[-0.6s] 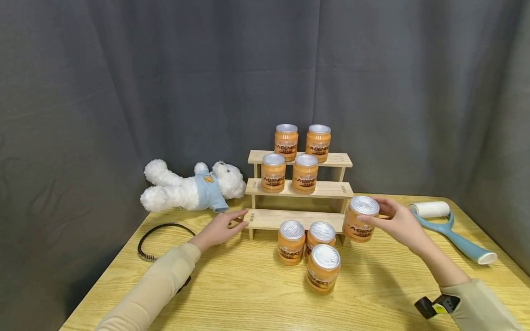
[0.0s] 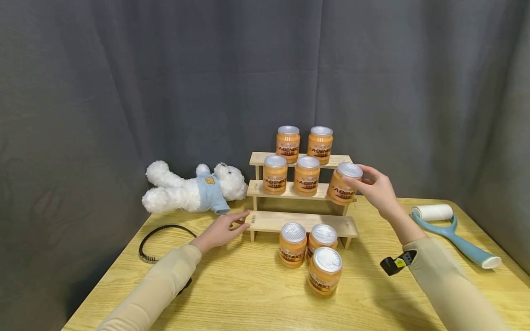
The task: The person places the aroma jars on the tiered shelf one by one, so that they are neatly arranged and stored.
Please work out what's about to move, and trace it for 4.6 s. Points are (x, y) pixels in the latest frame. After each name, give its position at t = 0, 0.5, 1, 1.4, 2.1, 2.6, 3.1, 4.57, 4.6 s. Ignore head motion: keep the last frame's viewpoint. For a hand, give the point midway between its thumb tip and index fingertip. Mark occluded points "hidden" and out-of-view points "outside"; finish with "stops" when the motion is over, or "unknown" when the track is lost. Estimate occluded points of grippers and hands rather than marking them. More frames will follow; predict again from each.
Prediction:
orange aroma jar with silver lid: (344, 184) (337, 177) stops
orange aroma jar with silver lid: (325, 272) (325, 272) (325, 272) (325, 272) (325, 272) (324, 271) (332, 273) (357, 235) (357, 233)
right hand: (348, 170) (340, 166) (341, 166) (347, 177) (342, 221) (324, 251) (329, 254) (354, 220) (354, 218)

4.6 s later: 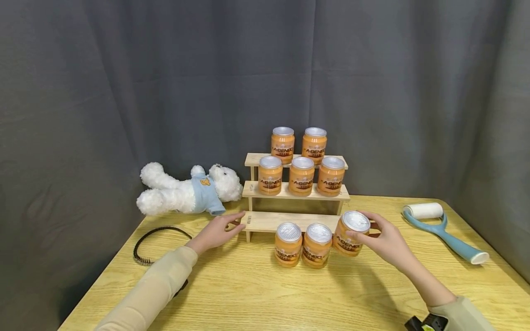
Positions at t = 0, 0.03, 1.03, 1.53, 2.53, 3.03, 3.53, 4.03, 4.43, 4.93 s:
orange aroma jar with silver lid: (351, 234) (351, 232) (336, 213) stops
orange aroma jar with silver lid: (316, 246) (316, 246) (316, 246) (316, 246) (316, 246) (310, 244) (301, 245) (290, 247) (291, 252) (299, 236)
orange aroma jar with silver lid: (288, 245) (288, 245) (288, 245) (288, 245) (288, 245) (288, 245) (274, 244) (263, 244) stops
right hand: (348, 219) (348, 217) (336, 198) (337, 197) (333, 208) (313, 226) (300, 231) (288, 233) (290, 235) (298, 220)

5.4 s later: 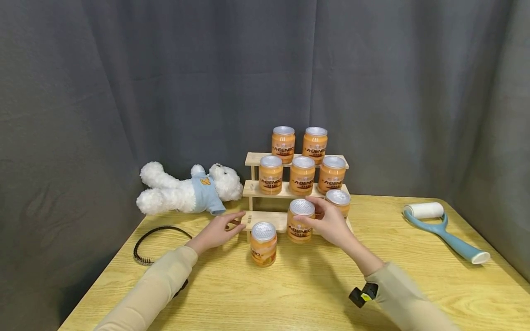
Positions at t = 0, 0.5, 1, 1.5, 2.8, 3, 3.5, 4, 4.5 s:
right hand: (299, 205) (301, 200) (301, 198) (297, 206) (262, 228) (263, 230) (262, 232) (257, 238) (262, 221)

